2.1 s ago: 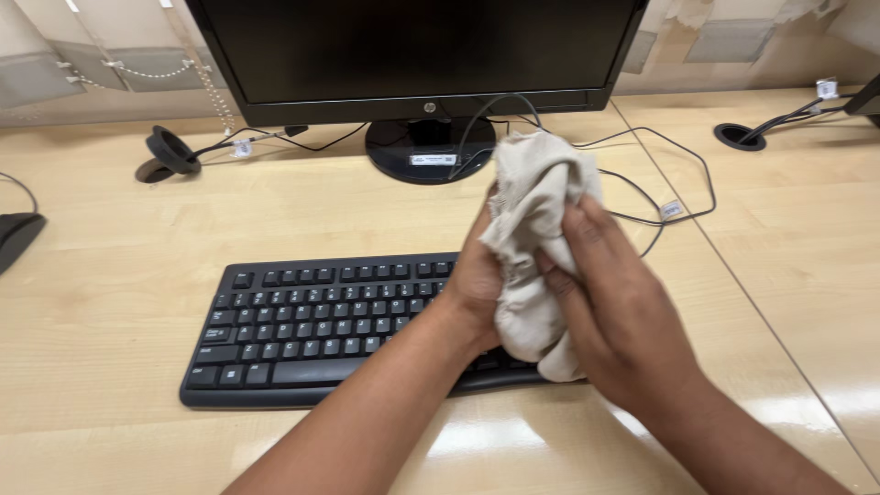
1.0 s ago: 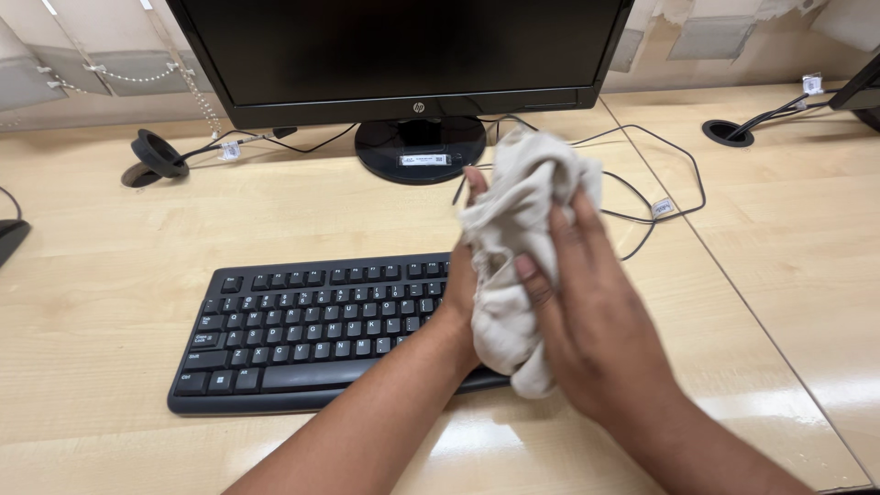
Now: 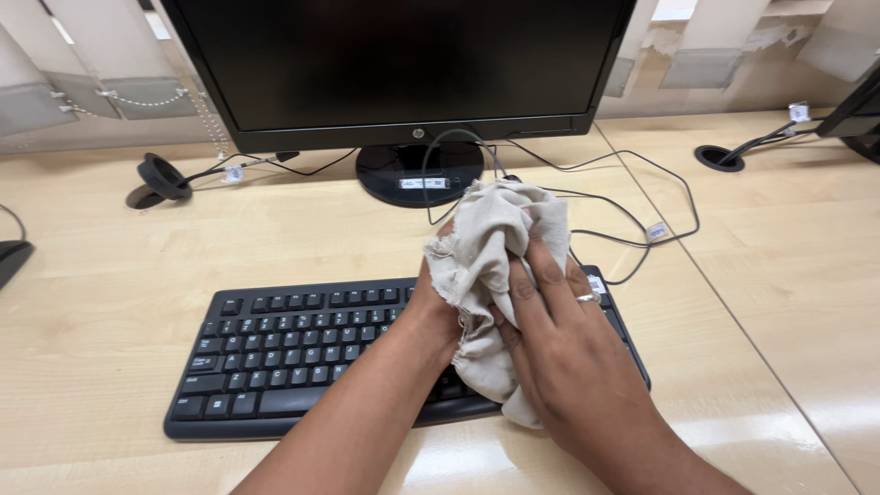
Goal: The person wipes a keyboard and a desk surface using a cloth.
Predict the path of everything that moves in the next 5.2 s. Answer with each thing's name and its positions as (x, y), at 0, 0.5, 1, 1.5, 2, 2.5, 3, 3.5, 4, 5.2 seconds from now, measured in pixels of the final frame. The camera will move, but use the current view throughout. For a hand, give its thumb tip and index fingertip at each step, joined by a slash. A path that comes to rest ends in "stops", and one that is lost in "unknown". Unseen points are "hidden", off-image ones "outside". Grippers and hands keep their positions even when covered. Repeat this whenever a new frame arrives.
off-white cloth: (495, 282) (543, 261) (535, 266) (525, 268) (530, 268) (518, 274) (502, 285) (488, 292) (479, 289) (505, 274)
left hand: (487, 215)/(513, 206) (513, 218)/(518, 211) (491, 206)/(551, 205) (506, 219)/(553, 223) (514, 234)/(552, 233) (514, 231)/(560, 232) (499, 216)/(548, 219) (484, 215)/(529, 215) (471, 212)/(521, 213) (446, 186)/(547, 210)
right hand: (503, 328)/(514, 256) (557, 268)/(571, 215) (543, 282)/(567, 221) (519, 295)/(556, 224) (530, 289)/(562, 222) (530, 303)/(544, 227) (512, 326)/(513, 257) (493, 326)/(500, 266) (492, 333)/(503, 267) (519, 298)/(540, 233)

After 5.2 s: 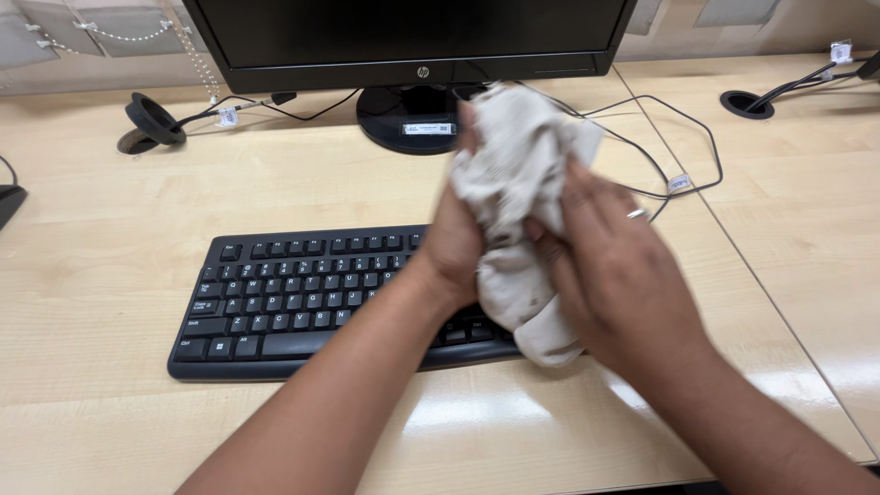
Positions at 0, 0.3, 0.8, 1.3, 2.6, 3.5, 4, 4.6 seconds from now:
off-white cloth: (520, 213) (507, 208) (519, 215) (519, 209) (502, 215) (497, 218) (493, 224) (521, 198)
left hand: (458, 113)/(569, 142) (498, 155)/(550, 162) (530, 173)/(573, 183) (532, 182)/(559, 193) (522, 157)/(550, 164) (528, 133)/(559, 136) (522, 131)/(552, 132) (513, 170)/(563, 157)
right hand: (534, 239)/(559, 168) (533, 246)/(535, 172) (546, 244)/(565, 148) (552, 250)/(555, 148) (534, 257)/(533, 166) (530, 260)/(528, 170) (526, 265)/(526, 175) (548, 230)/(555, 137)

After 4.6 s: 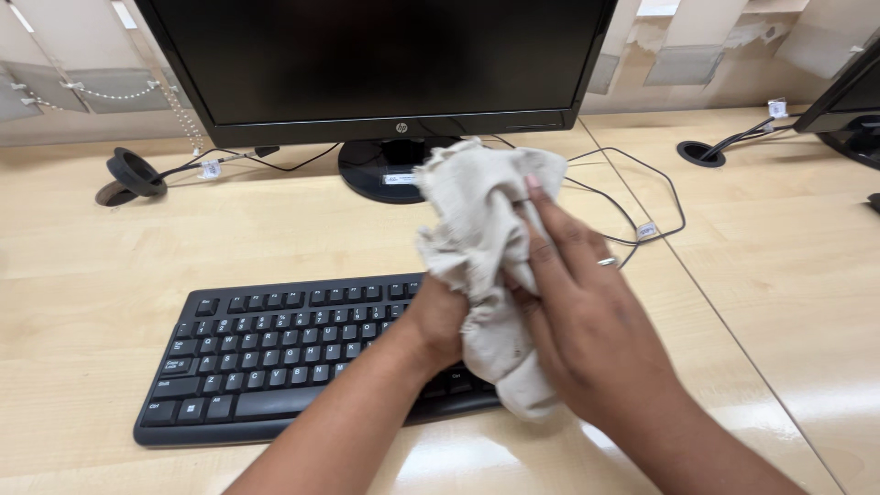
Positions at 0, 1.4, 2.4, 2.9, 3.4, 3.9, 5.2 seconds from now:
off-white cloth: (491, 261) (472, 264) (478, 263) (506, 269) (472, 281) (463, 284) (491, 269)
left hand: (484, 232)/(531, 217) (490, 207)/(524, 202) (491, 223)/(527, 205) (506, 235)/(562, 232) (476, 215)/(526, 203) (463, 200)/(510, 188) (496, 202)/(546, 199)
right hand: (518, 291)/(519, 206) (513, 313)/(509, 217) (516, 306)/(504, 216) (548, 286)/(537, 200) (509, 311)/(507, 219) (503, 320)/(491, 232) (515, 278)/(535, 197)

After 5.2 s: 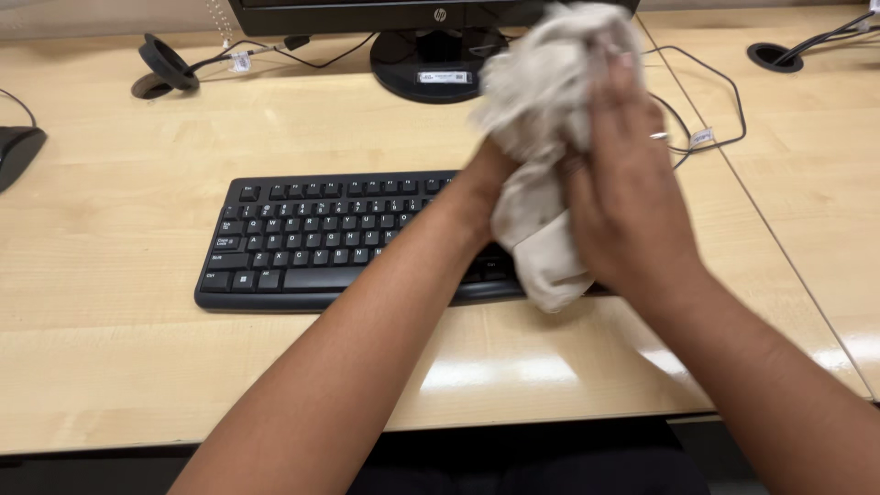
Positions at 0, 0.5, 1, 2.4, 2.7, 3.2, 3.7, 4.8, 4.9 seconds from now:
off-white cloth: (546, 144) (573, 136) (711, 106) (601, 126) (547, 127) (540, 138) (532, 140) outside outside
black wired mouse: hidden (526, 111) (486, 57) hidden hidden hidden hidden (543, 61) (551, 79)
left hand: (556, 77)/(609, 82) (532, 71)/(545, 58) outside/(493, 22) (554, 92)/(618, 88) (492, 53)/(582, 67) (508, 64)/(570, 81) (499, 54)/(568, 67) (559, 109)/(521, 22) (564, 124)/(528, 37)
right hand: (571, 156)/(605, 58) (608, 129)/(597, 106) (764, 22)/(759, 11) (608, 97)/(608, 55) (537, 154)/(584, 79) (526, 170)/(582, 89) (506, 178)/(574, 89) outside outside

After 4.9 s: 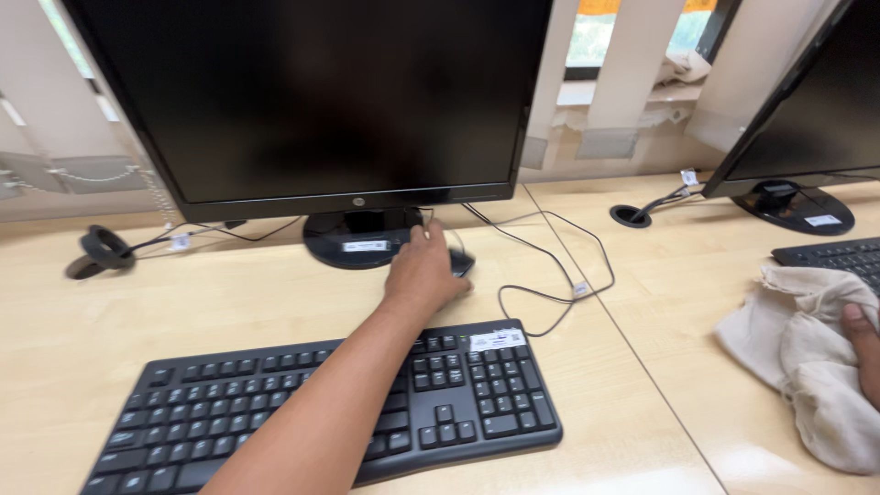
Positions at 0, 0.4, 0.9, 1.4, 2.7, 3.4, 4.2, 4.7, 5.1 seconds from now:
off-white cloth: (804, 355) (829, 367) (825, 372) (764, 326) (748, 319) (754, 326) (760, 316) (755, 317) (763, 333)
black wired mouse: (448, 264) (454, 266) (443, 271) (433, 275) stops
left hand: (469, 292)/(432, 224) (474, 280)/(438, 228) (502, 270)/(482, 253) (606, 284)/(597, 273) (661, 316)/(646, 297) (648, 312)/(631, 298) (642, 314)/(616, 290) (630, 304)/(611, 293) (622, 302)/(607, 298)
right hand: (827, 316)/(818, 315) (838, 369)/(837, 357) (821, 346)/(822, 337) (769, 308)/(754, 289) (752, 294)/(760, 275) (755, 302)/(777, 314) (760, 291)/(756, 282) (758, 299)/(751, 287) (768, 305)/(755, 284)

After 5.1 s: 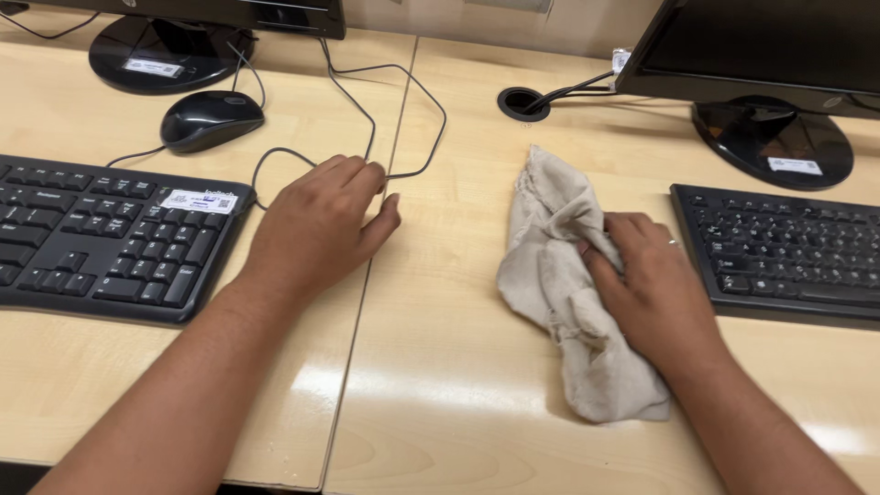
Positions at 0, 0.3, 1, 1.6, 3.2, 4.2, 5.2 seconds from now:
off-white cloth: (571, 286) (556, 286) (719, 301) (687, 242) hidden outside outside
left hand: (390, 203)/(374, 194) (413, 199)/(396, 193) (523, 211)/(502, 214) (588, 155)/(569, 149) (670, 25)/(638, 30) (651, 191)/(620, 209) (647, 200)/(606, 217)
right hand: (585, 253)/(595, 225) (582, 252)/(590, 232) (751, 270)/(745, 239) (691, 202)/(683, 169) unknown

